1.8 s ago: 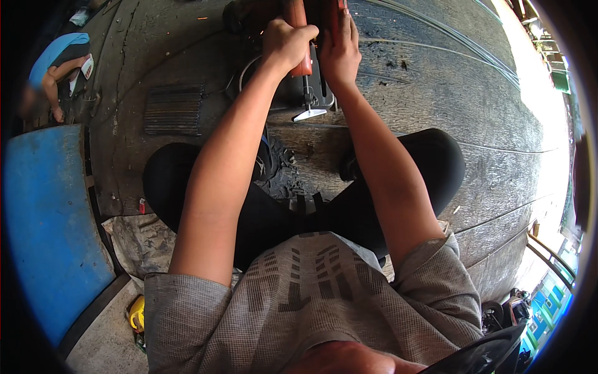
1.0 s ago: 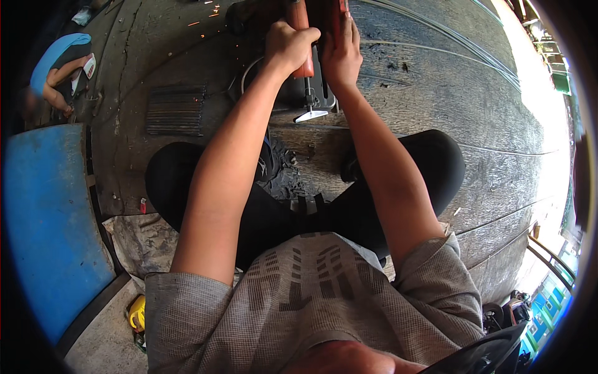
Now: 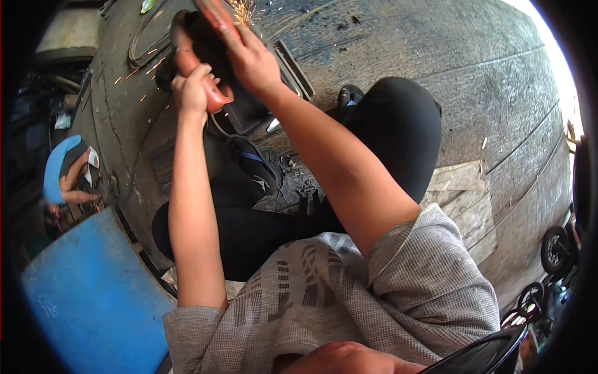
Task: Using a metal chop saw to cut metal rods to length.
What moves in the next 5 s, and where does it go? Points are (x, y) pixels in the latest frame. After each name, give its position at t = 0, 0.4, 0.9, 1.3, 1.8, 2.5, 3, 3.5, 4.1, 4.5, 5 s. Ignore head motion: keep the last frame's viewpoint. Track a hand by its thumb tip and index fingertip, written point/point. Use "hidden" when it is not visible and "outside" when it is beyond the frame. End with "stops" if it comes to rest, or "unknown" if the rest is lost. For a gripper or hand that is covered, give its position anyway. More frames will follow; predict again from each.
orange chop saw head: (201, 49) (211, 39) (211, 37) (214, 36) (219, 35) stops
left hand: (208, 64)/(207, 66) (201, 69)/(199, 61) (201, 69)/(199, 62) (202, 70)/(199, 62) (200, 71)/(198, 64) (200, 73)/(198, 64) (201, 73)/(198, 65) (203, 72)/(201, 64) (204, 73)/(201, 64) (205, 75)/(201, 65) (208, 76)/(203, 67)

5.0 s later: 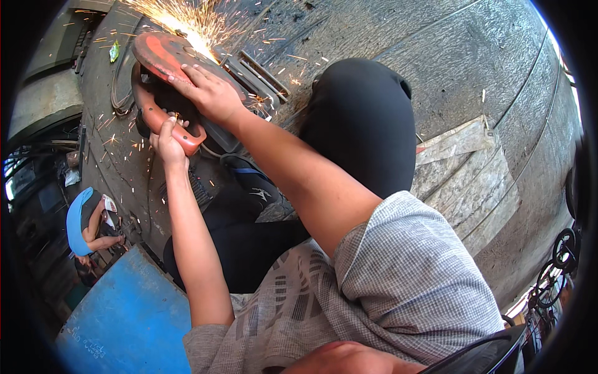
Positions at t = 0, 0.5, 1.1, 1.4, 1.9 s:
orange chop saw head: (169, 79) (166, 80) (115, 80) (125, 83) (131, 87)
left hand: (172, 119)/(166, 110) (170, 117)/(170, 108) (94, 75)/(92, 70) (95, 88)/(92, 79) (110, 91)/(98, 80)
right hand: (191, 94)/(173, 79) (189, 95)/(169, 77) (116, 54)/(96, 32) (215, 56)/(228, 43) (277, 110)/(265, 119)

